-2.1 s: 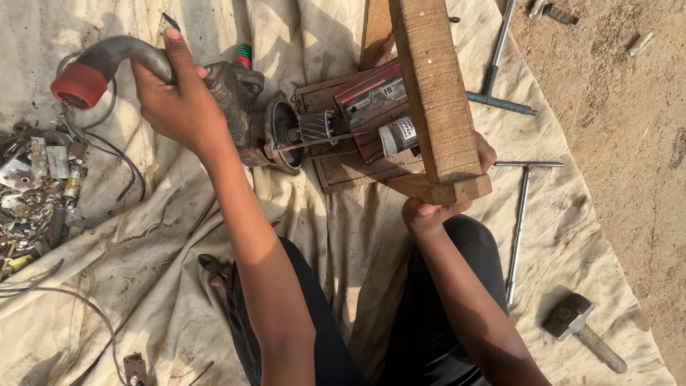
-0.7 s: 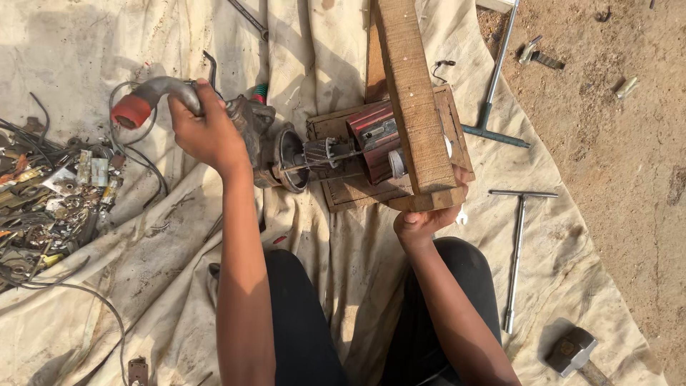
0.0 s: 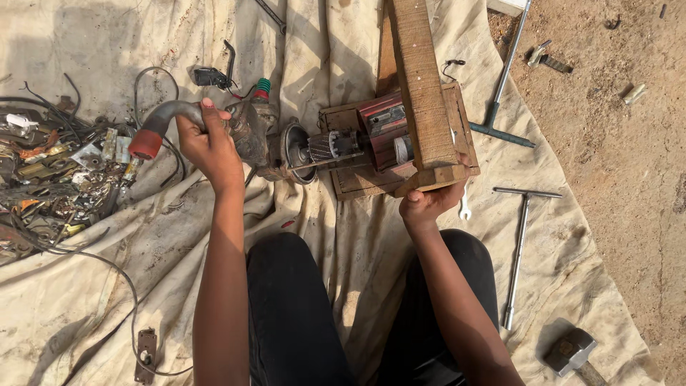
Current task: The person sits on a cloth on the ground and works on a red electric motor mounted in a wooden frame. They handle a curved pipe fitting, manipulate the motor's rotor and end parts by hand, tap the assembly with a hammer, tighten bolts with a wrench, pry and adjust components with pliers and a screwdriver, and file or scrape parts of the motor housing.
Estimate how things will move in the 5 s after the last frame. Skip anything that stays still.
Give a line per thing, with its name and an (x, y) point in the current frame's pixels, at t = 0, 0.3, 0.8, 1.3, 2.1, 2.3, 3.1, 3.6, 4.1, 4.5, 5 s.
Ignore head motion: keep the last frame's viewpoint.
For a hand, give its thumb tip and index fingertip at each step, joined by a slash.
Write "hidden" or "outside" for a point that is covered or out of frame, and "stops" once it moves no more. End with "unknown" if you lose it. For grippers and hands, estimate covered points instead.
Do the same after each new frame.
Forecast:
grey pump head with curved pipe and rotor: (255, 134) (253, 158) (252, 134) (242, 140) (219, 160) (224, 161) stops
red motor housing with capacitor: (387, 129) (387, 128) (391, 131) (397, 133) (389, 136) (387, 132) (392, 139) (398, 142) stops
left hand: (206, 103)/(212, 115) (200, 162)/(202, 162) (198, 101)/(186, 99) (186, 105)/(155, 100) (137, 131)/(148, 145) (144, 192)/(158, 182) (293, 188)/(264, 192) (187, 193)/(221, 172) (294, 199)/(256, 183) (294, 172)/(254, 163) (299, 166)/(251, 161)
right hand: (413, 198)/(457, 154) (405, 196)/(442, 153) (405, 196)/(437, 155) (404, 194)/(433, 152) (432, 188)/(437, 146) (433, 190)/(445, 147) (438, 187)/(443, 139) (435, 184)/(434, 139) (432, 181)/(426, 141) stops

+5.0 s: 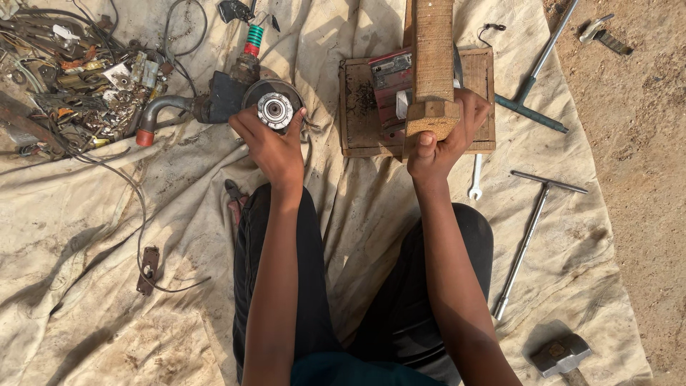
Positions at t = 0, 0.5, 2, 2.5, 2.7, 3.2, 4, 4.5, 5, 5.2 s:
grey pump head with curved pipe and rotor: (235, 98) (233, 96) (232, 93) (217, 94) (200, 97) (196, 96) (226, 93) stops
wooden frame with base board: (433, 70) (435, 72) (431, 56) stops
red-handled cutting pliers: (235, 202) (235, 202) (235, 202) (235, 202) (235, 202) (235, 202) (235, 202) (240, 201) (189, 219) (185, 222)
left hand: (303, 113)/(256, 99) (305, 116)/(255, 90) (297, 112)/(251, 83) (273, 134)/(264, 97) (243, 120)/(257, 109) (202, 102)/(248, 83) (252, 221)/(232, 211) (238, 232)/(228, 212) (184, 208)/(167, 203) (262, 181)/(261, 174)
right hand: (428, 134)/(430, 104) (429, 134)/(431, 105) (285, 122)/(294, 97) (319, 98)/(284, 51) (370, 66)/(322, 14) (385, 57)/(358, 7) (359, 77)/(354, 76) (356, 83)/(349, 90) (318, 114)/(326, 110) (328, 124)/(333, 116)

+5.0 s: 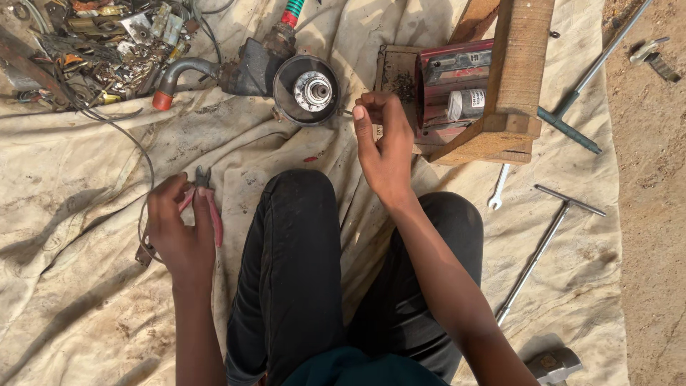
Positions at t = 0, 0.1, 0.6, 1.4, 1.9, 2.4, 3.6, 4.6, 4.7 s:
wooden frame with base board: (509, 86) (509, 86) (498, 103) (457, 137) (469, 119) (474, 124) (442, 239) (395, 208) (399, 207)
red motor housing with capacitor: (454, 88) (454, 88) (454, 88) (499, 83) (517, 51) (606, 90) (504, 202) (457, 199) (461, 195)
hammer with wooden handle: (555, 367) (555, 367) (555, 367) (555, 367) (555, 367) (555, 367) outside outside outside
left hand: (204, 189)/(188, 182) (296, 173)/(295, 165) (391, 135)/(373, 121) (412, 102)/(412, 107) (419, 84)/(413, 78) (471, 97)/(435, 79) (408, 168)/(371, 106) (383, 129)/(380, 103) (377, 132)/(374, 104)
right hand: (361, 109)/(368, 105) (374, 122)/(379, 114) (436, 112)/(507, 140) (640, 79)/(681, 78) (659, 47)/(670, 48) outside (549, 336)/(580, 355) outside outside

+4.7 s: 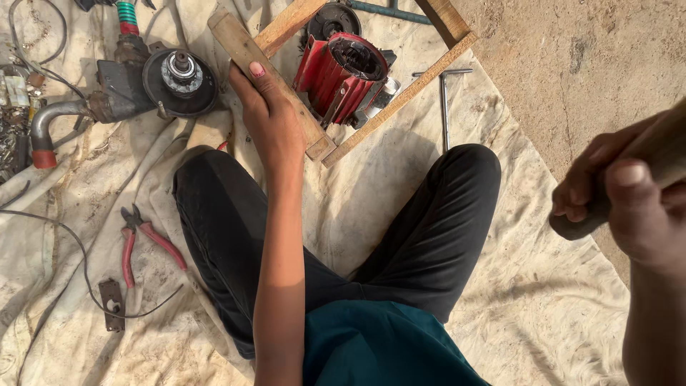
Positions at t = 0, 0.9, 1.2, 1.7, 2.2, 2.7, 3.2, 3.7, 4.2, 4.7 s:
wooden frame with base board: (305, 118) (317, 113) (316, 113) (309, 110) (296, 154) (289, 164) (282, 164) (278, 181) (259, 183) (282, 161)
red motor housing with capacitor: (341, 78) (346, 63) (344, 73) (343, 73) (297, 95) (298, 91) (284, 98) (283, 107) (270, 109) (297, 91)
hammer with wooden handle: (648, 155) (389, 116) (528, 43) (566, 79) (460, 156) (428, 118) (354, 84) (350, 157) (333, 172) (346, 160)
left hand: (256, 71)/(245, 56) (280, 47)/(210, 30) (295, 47)/(234, 31) (284, 51)/(254, 29) (242, 144)/(224, 144) (211, 164)/(207, 158) (215, 176)/(213, 170) (204, 195)/(215, 186) (183, 192)/(200, 178) (201, 139)/(207, 136)
right hand: (602, 157)/(575, 168) (406, 158)/(422, 170) (525, 125)/(524, 149) (534, 189)/(497, 189) (471, 232)/(453, 237) (468, 194)/(442, 203) (433, 162)/(451, 185) (411, 199)/(436, 220) (366, 195)/(382, 222) (375, 217)/(380, 209)

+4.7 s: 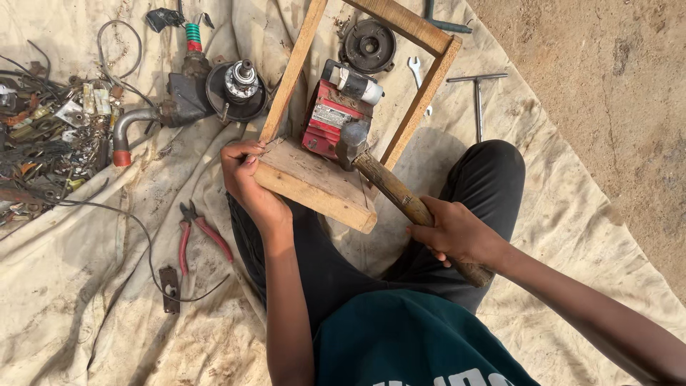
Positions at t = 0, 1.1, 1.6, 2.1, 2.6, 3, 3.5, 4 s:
wooden frame with base board: (322, 177) (321, 189) (320, 195) (321, 178) (318, 202) (313, 200) (337, 179) (301, 183)
red motor housing with capacitor: (337, 115) (337, 133) (330, 151) (334, 127) (329, 135) (337, 138) (352, 129) (326, 138)
hammer with wooden handle: (381, 177) (495, 135) (368, 126) (374, 169) (377, 181) (509, 151) (536, 265) (546, 253)
left hand: (253, 157)/(257, 154) (254, 158)/(253, 168) (253, 155)/(249, 164) (254, 133)/(254, 138) (254, 179)/(246, 184) (249, 185)/(243, 188) (354, 51)/(332, 66) (357, 35)/(365, 55)
right hand: (407, 231)/(411, 224) (472, 222)/(478, 201) (433, 205)/(437, 184) (416, 224)/(410, 200) (405, 228)/(402, 220) (512, 239)/(511, 227) (511, 284)/(510, 296) (411, 98)/(382, 108)

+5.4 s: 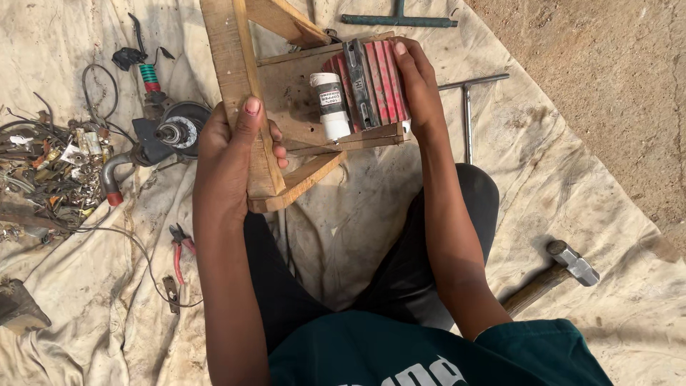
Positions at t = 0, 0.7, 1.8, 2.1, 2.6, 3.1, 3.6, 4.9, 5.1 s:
wooden frame with base board: (268, 107) (262, 92) (289, 113) (294, 103) (290, 124) (266, 154) (279, 153) (258, 173) (258, 173)
red motor housing with capacitor: (367, 86) (340, 85) (372, 109) (365, 118) (352, 164) (361, 174) (357, 183) (345, 201) (342, 205)
left hand: (252, 101)/(262, 113) (262, 104)/(196, 64) (266, 99)/(218, 74) (266, 86)/(223, 62) (254, 138)/(196, 112) (270, 240)/(208, 224) (301, 269)/(263, 263) (358, 232)/(348, 212) (349, 233)/(347, 220)
right hand: (399, 49)/(387, 45) (371, 53)/(365, 46) (428, 95)/(416, 101) (429, 85)/(407, 94) (383, 225)/(383, 159) (380, 173)/(372, 170) (373, 184)/(371, 182) (375, 197)/(383, 186) (424, 69)/(432, 65)

